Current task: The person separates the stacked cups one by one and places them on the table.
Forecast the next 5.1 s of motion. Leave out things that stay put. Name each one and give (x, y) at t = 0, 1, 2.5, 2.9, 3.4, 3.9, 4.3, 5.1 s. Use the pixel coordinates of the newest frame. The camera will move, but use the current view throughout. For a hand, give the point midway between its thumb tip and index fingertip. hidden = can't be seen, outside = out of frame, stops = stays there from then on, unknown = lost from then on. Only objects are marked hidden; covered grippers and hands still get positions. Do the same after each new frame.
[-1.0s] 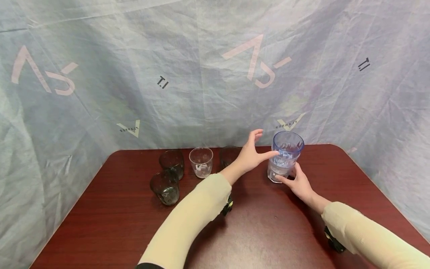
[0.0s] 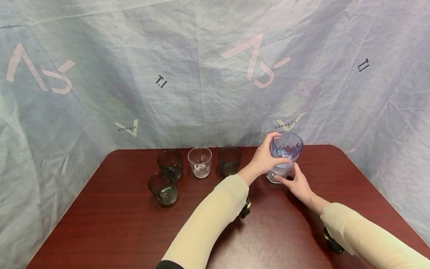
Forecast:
blue translucent cup: (286, 149) (286, 148) (270, 134) (247, 149) (222, 166) (205, 181) (201, 186) (200, 187)
left hand: (286, 147) (287, 149) (269, 135) (246, 150) (221, 167) (205, 181) (201, 183) (200, 184)

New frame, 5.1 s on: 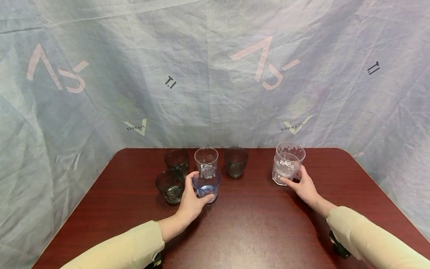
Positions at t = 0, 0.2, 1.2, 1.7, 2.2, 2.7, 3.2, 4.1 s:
left hand: (206, 184) (207, 181) (252, 154) (274, 148) (286, 150) (290, 154) stops

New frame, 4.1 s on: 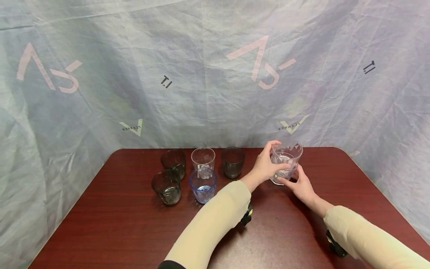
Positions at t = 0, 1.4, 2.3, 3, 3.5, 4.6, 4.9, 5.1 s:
clear plastic cup: (286, 158) (262, 164) (239, 183) stops
clear faceted plastic cup: (283, 170) (284, 168) (283, 169) (283, 168) (283, 169) (283, 177) (275, 182) (271, 184)
left hand: (287, 154) (262, 162) (239, 182) stops
right hand: (285, 170) (285, 171) (285, 171) (286, 171) (285, 170) (285, 181) (277, 185) (273, 186)

